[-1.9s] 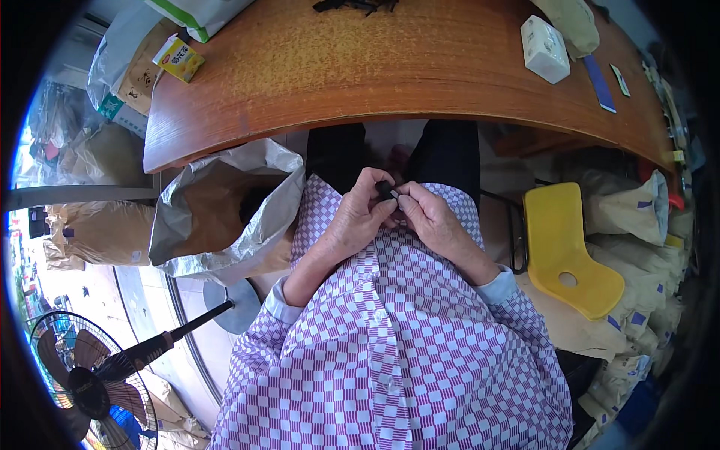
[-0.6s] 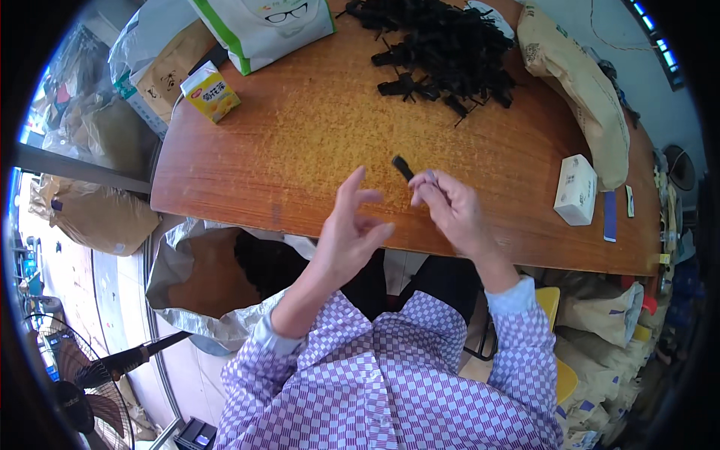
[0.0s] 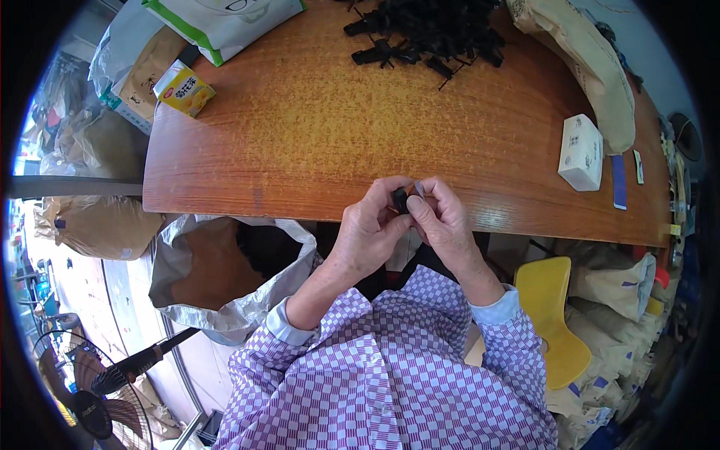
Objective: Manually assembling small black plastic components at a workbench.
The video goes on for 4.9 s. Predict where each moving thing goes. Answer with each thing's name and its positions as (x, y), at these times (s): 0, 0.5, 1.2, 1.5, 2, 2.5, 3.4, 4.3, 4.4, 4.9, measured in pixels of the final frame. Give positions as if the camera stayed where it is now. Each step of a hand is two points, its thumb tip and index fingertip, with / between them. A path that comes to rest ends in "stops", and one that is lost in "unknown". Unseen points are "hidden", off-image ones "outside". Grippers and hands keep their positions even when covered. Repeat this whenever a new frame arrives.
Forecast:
small black plastic part: (401, 200) (395, 196) (405, 172) (421, 188) (425, 207) (418, 193) (281, 239) hidden hidden hidden
small black plastic part: (439, 67) (439, 67) (439, 67) (439, 67) (439, 67) (439, 67) (439, 67) (364, 202) (368, 206) (364, 223)
left hand: (406, 219)/(406, 183) (400, 211)/(398, 187) (405, 171)/(407, 150) (416, 186)/(423, 158) (432, 222)/(440, 184) (412, 207)/(419, 172) (275, 246)/(276, 223) (378, 233)/(357, 177) (385, 238)/(369, 186) (369, 234)/(376, 203)
right hand: (411, 198)/(408, 199) (411, 205)/(407, 208) (447, 186)/(435, 182) (453, 190)/(440, 181) (432, 204)/(427, 193) (432, 200)/(412, 187) (442, 107)/(442, 86) (381, 232)/(388, 231) (382, 235)/(388, 236) (415, 223)/(415, 212)

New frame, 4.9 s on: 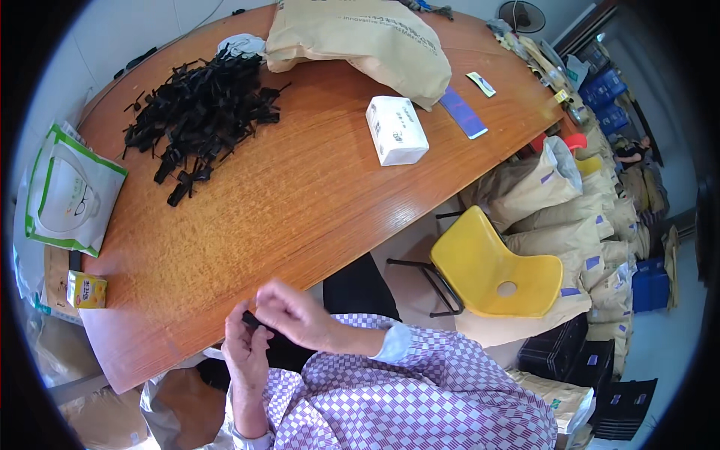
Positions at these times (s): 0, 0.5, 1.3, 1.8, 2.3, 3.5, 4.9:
small black plastic part: (251, 321) (259, 301) (272, 289) (247, 291) (277, 310) (257, 295) hidden
pile of black plastic parts: (205, 112) (205, 112) (205, 112) (205, 112) (205, 112) (205, 112) (229, 117)
left hand: (258, 327)/(246, 302) (268, 311)/(250, 291) (267, 300)/(254, 287) (229, 301)/(225, 279) (251, 317)/(263, 290) (254, 309)/(243, 282) (257, 50)/(246, 53)
right hand: (266, 307)/(263, 298) (277, 299)/(274, 300) (269, 298)/(269, 295) (270, 285)/(264, 287) (268, 301)/(258, 299) (259, 298)/(246, 291) (315, 157)/(319, 154)

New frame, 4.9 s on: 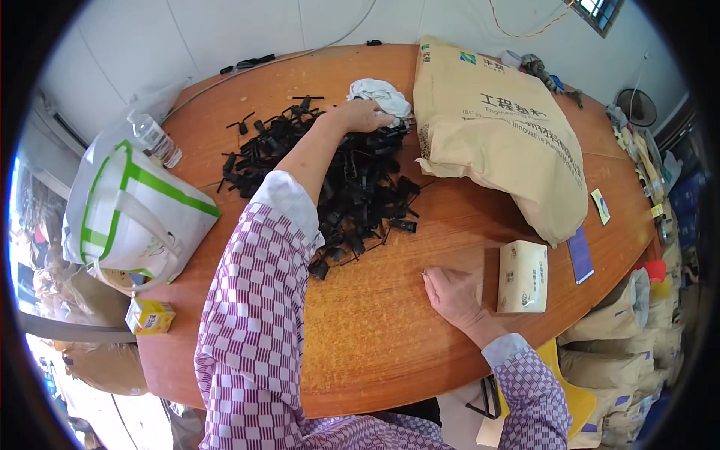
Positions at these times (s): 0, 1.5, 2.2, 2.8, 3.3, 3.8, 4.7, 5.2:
pile of black plastic parts: (343, 186) (334, 230) (342, 235) (350, 221) (333, 230) stops
crumpled white cloth: (380, 97) (380, 97) (380, 97) (360, 89) stops
left hand: (390, 120)/(374, 114) (341, 145)/(341, 145) (423, 187)/(420, 175) (379, 117)/(376, 104) (339, 138)/(328, 144) (264, 115)/(249, 99) (292, 190)/(293, 189) (440, 436)/(451, 425)

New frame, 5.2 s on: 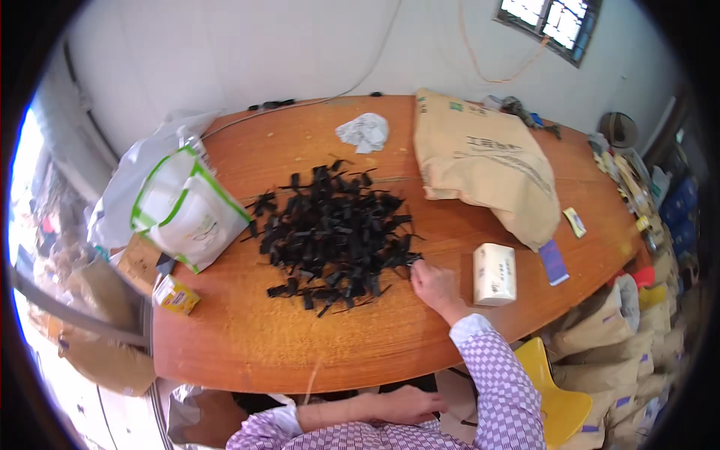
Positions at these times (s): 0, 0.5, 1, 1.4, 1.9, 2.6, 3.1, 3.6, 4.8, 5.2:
left hand: (431, 421)/(442, 411) (428, 423)/(430, 421) (423, 426)/(426, 424) (419, 424)/(422, 421) (418, 426)/(425, 424) (419, 425)/(422, 423) (419, 428)/(421, 424) (417, 426)/(421, 423) (411, 416)/(406, 414) (407, 414)/(405, 407)

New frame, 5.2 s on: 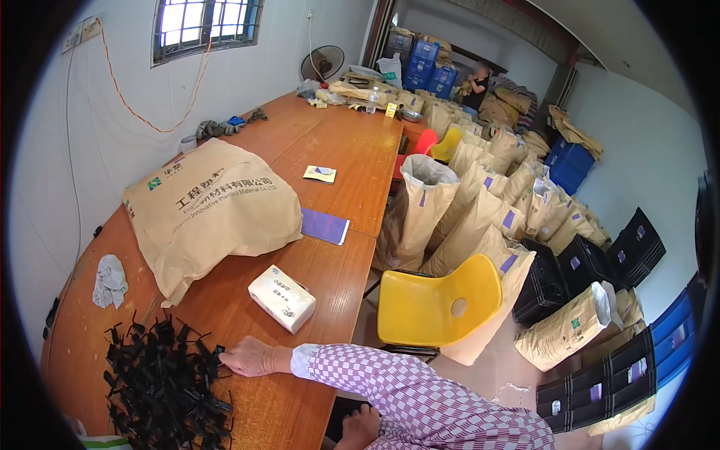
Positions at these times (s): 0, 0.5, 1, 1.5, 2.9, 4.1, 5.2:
pile of black plastic parts: (167, 385) (167, 385) (167, 385) (174, 390) (192, 387) (170, 407) (180, 392)
left hand: (377, 424)/(369, 421) (368, 422)/(366, 422) (406, 419)/(404, 412) (106, 370)/(92, 368) (137, 359)/(117, 323) (134, 407)/(123, 396) (118, 428)/(114, 416)

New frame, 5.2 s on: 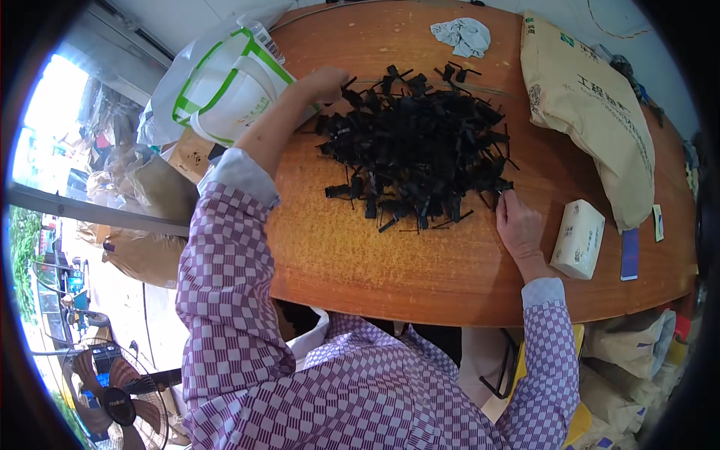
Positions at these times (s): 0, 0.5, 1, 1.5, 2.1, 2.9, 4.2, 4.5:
small black plastic part: hidden hidden hidden (379, 260) (383, 371) (370, 354) (375, 355) (376, 357)
left hand: (327, 95)/(337, 87) (367, 164)/(377, 154) (364, 209)/(372, 199) (363, 278)/(367, 252) (374, 381)/(372, 360) (370, 362)/(371, 346) (375, 361)/(377, 347) (371, 364)/(377, 352)
right hand: (503, 200)/(506, 200) (500, 197)/(504, 198) (441, 237)/(445, 220) (392, 252)/(382, 250) (385, 369)/(381, 366) (374, 370)/(371, 352) (379, 364)/(373, 350) (379, 363)/(372, 350)

